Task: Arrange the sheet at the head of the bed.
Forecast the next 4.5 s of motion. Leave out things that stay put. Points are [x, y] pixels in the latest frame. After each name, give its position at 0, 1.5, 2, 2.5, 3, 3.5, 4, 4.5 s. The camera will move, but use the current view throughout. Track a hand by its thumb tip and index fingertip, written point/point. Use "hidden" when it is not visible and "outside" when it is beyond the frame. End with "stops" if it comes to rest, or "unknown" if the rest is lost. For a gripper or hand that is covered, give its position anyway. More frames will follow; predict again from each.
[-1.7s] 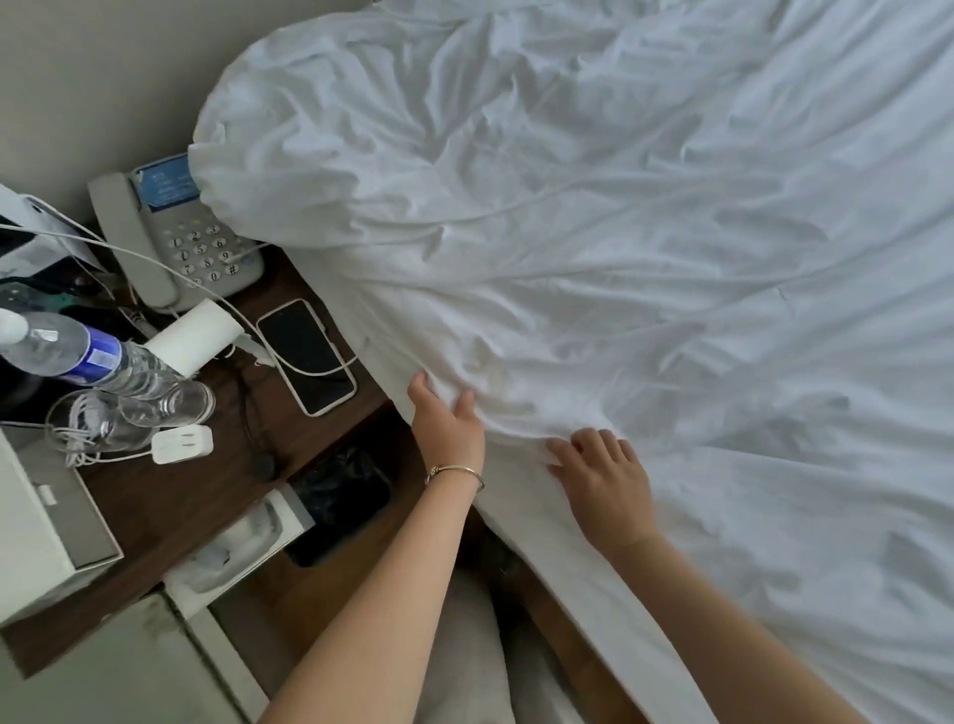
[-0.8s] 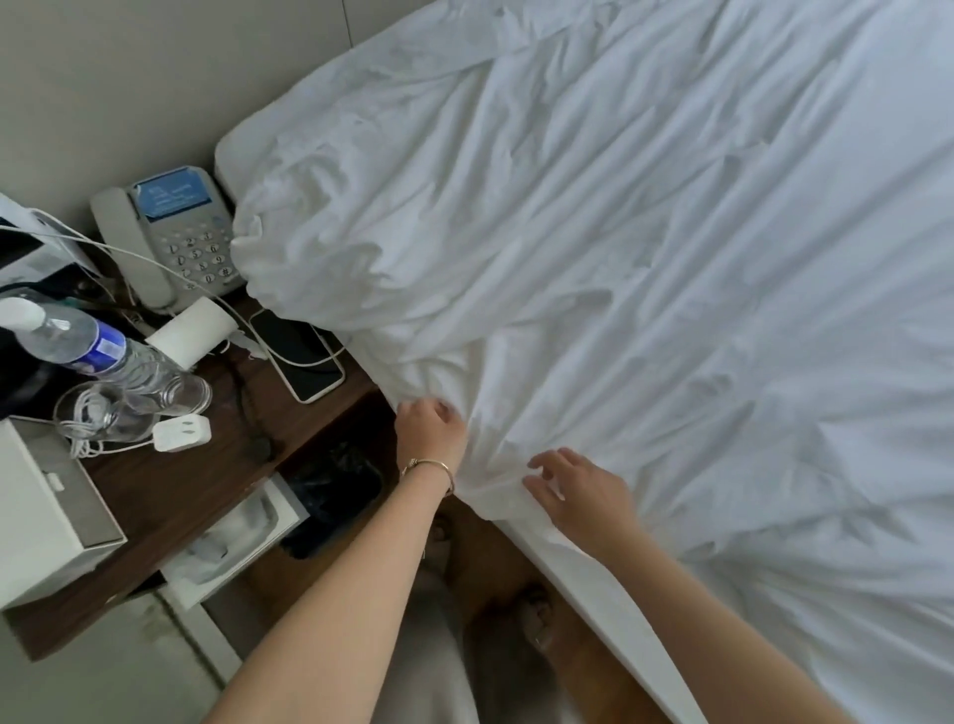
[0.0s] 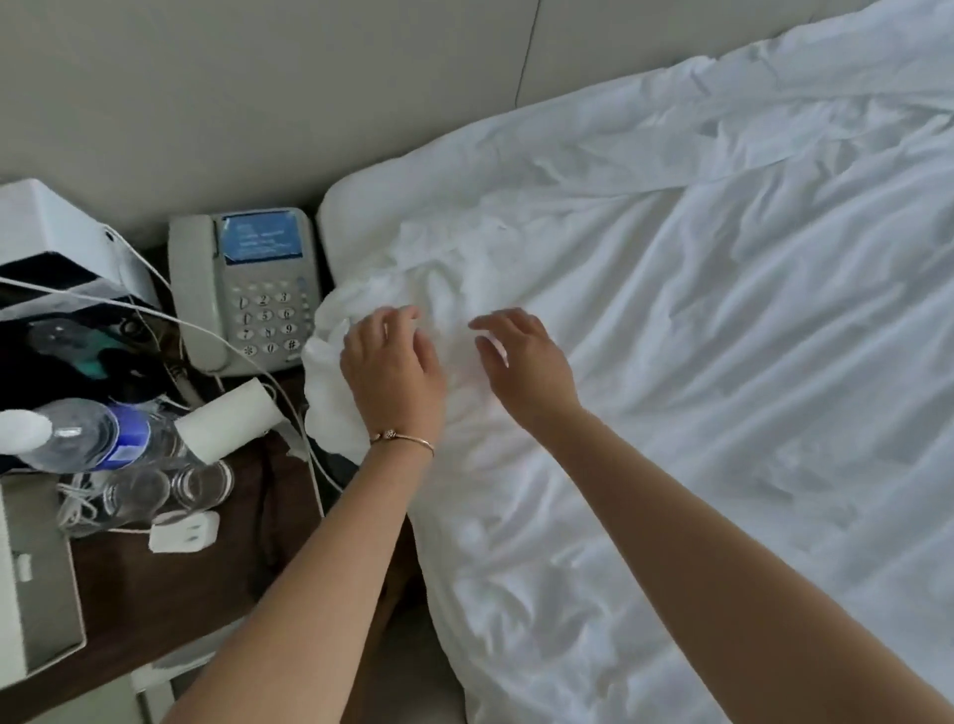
white bed sheet: [686, 343] [595, 307] [630, 361] [665, 388] [674, 392] [673, 400] [690, 365] [686, 338]
left hand: [414, 335]/[413, 317] [397, 177]/[384, 193] [385, 250]/[371, 201] [385, 198]/[359, 190] [421, 207]/[396, 158] [414, 233]/[412, 226] [398, 241]/[398, 243] [334, 252]/[337, 254]
right hand: [481, 340]/[471, 325] [429, 321]/[459, 329] [439, 439]/[447, 448] [579, 464]/[574, 482] [424, 523]/[437, 523] [426, 639]/[419, 647] [489, 654]/[486, 627] [401, 637]/[404, 595]

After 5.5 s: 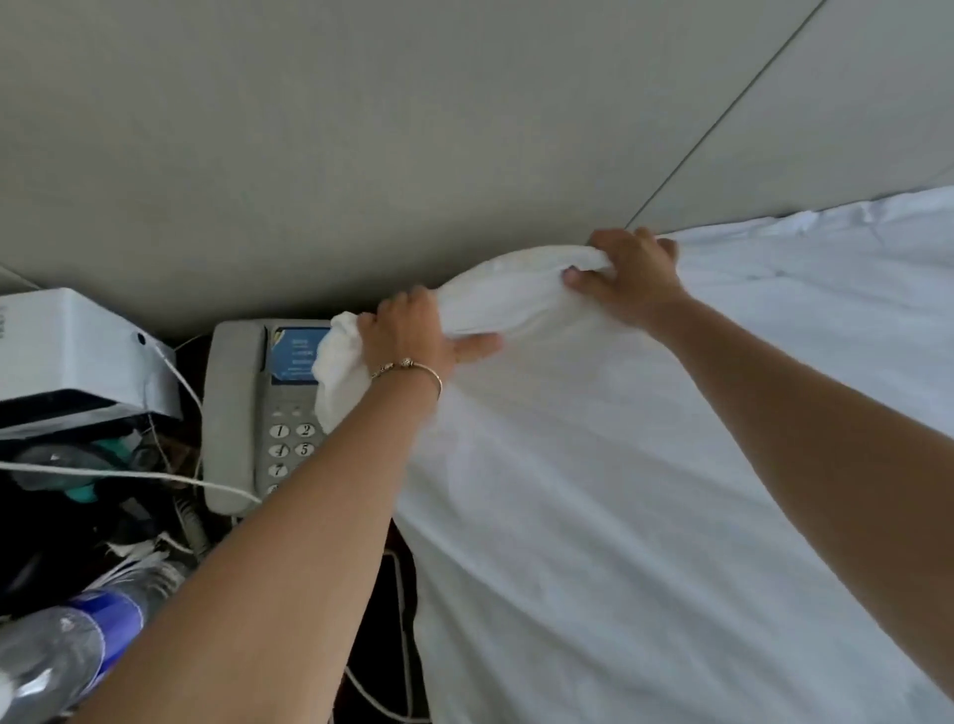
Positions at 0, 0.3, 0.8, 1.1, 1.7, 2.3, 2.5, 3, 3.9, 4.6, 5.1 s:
white bed sheet: [656, 478] [677, 430] [757, 575] outside outside outside outside outside outside outside hidden
left hand: [501, 338]/[428, 316] [487, 333]/[416, 320] [539, 416]/[520, 361] outside outside outside outside outside outside unknown
right hand: [560, 268]/[583, 262] [565, 322]/[600, 276] [735, 723]/[747, 657] outside outside outside outside outside unknown

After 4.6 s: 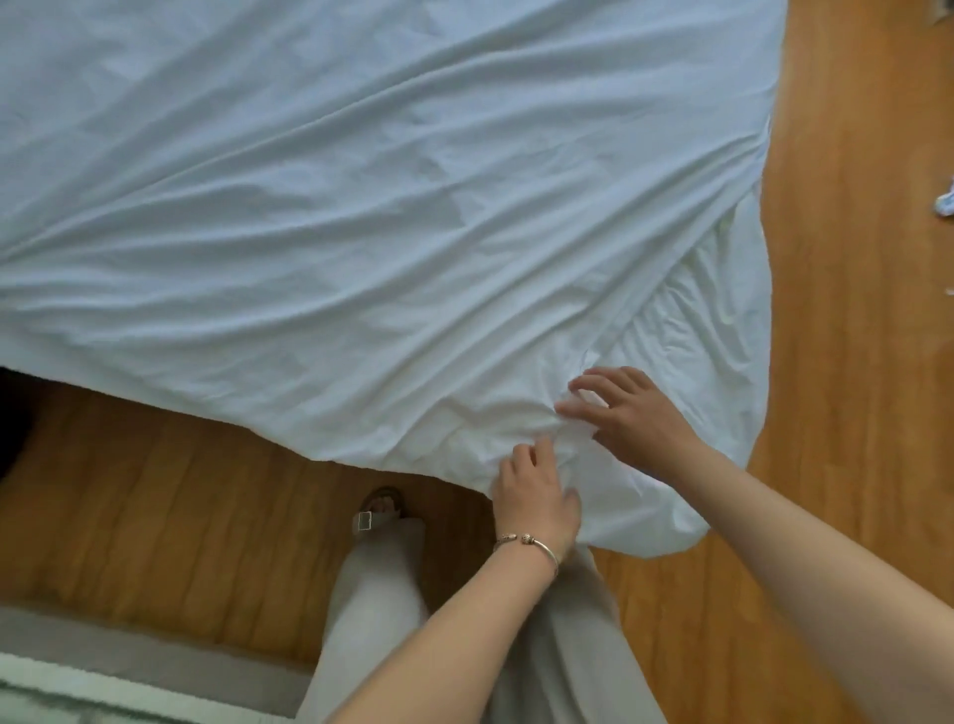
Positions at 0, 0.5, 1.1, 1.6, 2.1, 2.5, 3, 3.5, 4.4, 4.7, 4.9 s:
white bed sheet: [417, 209] [506, 270] [564, 275] [582, 260] [598, 263] [625, 269] [591, 234] [405, 213] [111, 82] [37, 81] [76, 96]
left hand: [578, 481]/[548, 435] [609, 527]/[585, 511] [614, 567]/[620, 561] [692, 537]/[693, 539] [696, 522]/[677, 502] [652, 422]/[596, 387] [622, 408]/[577, 378] [377, 396]/[389, 358] [26, 322]/[54, 281] [8, 294]/[17, 293] [9, 352]/[8, 352]
right hand: [591, 421]/[567, 408] [626, 494]/[652, 489] [673, 480]/[695, 472] [717, 495]/[708, 496] [762, 448]/[745, 435] [679, 427]/[653, 388] [642, 412]/[620, 394] [426, 409]/[415, 382] [172, 337]/[167, 316] [170, 334]/[151, 327] [140, 400]/[116, 383]

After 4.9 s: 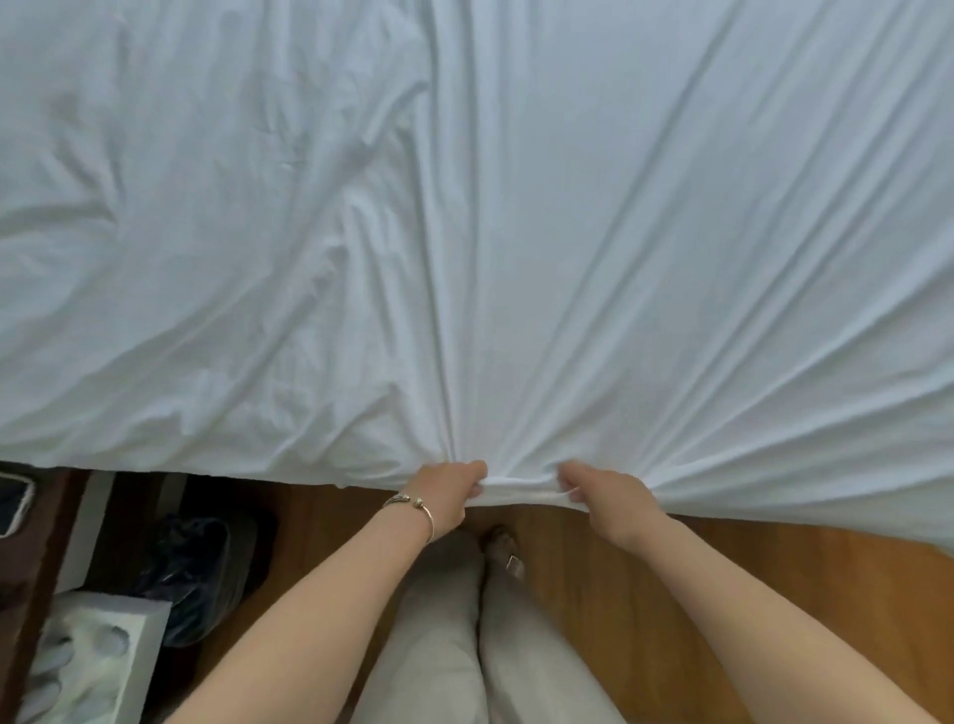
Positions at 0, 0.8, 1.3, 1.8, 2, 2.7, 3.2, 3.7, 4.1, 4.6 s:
white bed sheet: [492, 239] [359, 260] [296, 246] [210, 243] [159, 223] [16, 180] outside outside outside outside
left hand: [466, 482]/[474, 483] [299, 450]/[290, 445] [297, 462]/[307, 459] [123, 480]/[124, 471] [114, 485]/[109, 489] outside outside outside outside outside
right hand: [601, 507]/[571, 495] [371, 458]/[369, 444] [340, 474]/[357, 475] [240, 463]/[236, 470] [191, 475]/[204, 473] [58, 453]/[71, 448] outside outside outside outside

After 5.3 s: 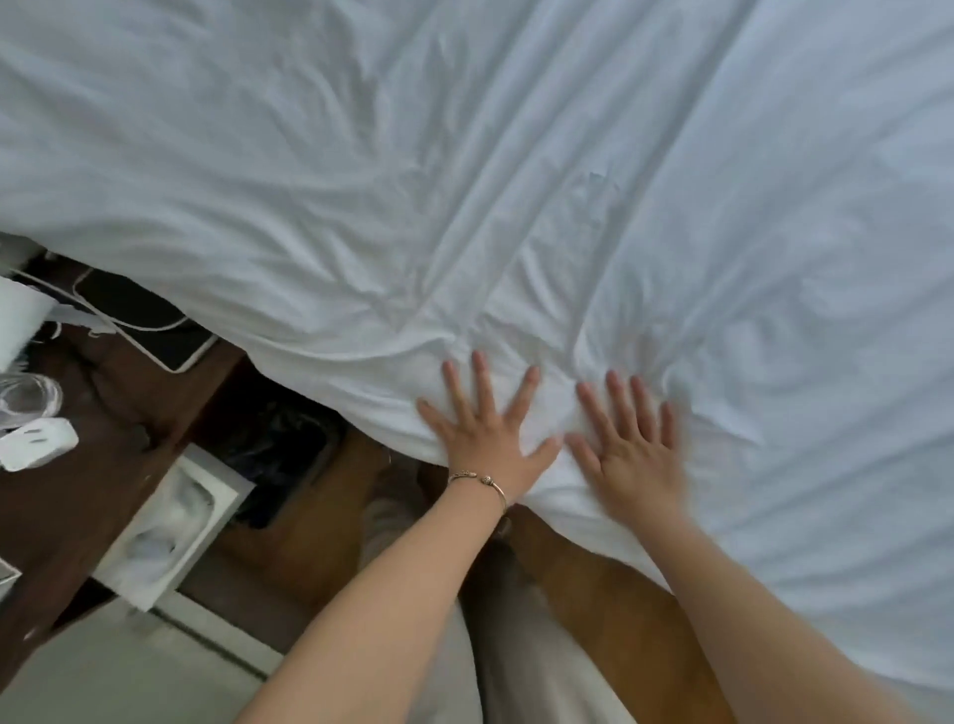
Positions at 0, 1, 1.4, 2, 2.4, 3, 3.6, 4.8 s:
white bed sheet: [566, 239] outside outside outside outside outside outside outside
left hand: [563, 436]/[534, 363] [836, 695]/[810, 690] outside/[881, 693] outside outside outside outside outside
right hand: [575, 434]/[591, 382] [908, 705]/[904, 702] outside/[952, 717] outside outside outside outside outside

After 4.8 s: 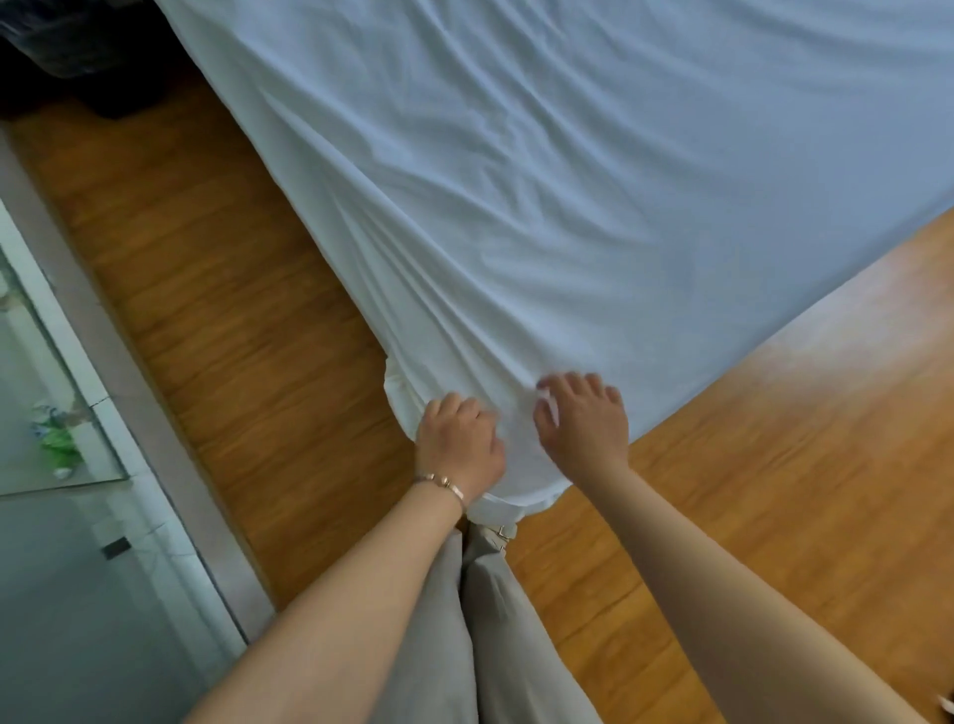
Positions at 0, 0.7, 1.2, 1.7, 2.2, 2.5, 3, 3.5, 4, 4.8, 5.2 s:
white bed sheet: [566, 179] [522, 173] [514, 170] [535, 170] [541, 205] [549, 203] [568, 230] [627, 192] [705, 77] outside outside
left hand: [499, 426]/[493, 420] [419, 349]/[417, 354] [440, 351]/[463, 362] [450, 384]/[471, 393] [444, 418]/[427, 412] [536, 465]/[542, 402] [521, 498]/[549, 430] [649, 403]/[636, 321] [837, 292]/[818, 266] outside outside
right hand: [544, 392]/[543, 378] [464, 382]/[458, 352] [471, 384]/[490, 347] [485, 466]/[501, 390] [520, 513]/[532, 480] [544, 517]/[553, 516] [541, 525]/[513, 502] [690, 391]/[658, 346] [840, 254]/[805, 246] outside outside

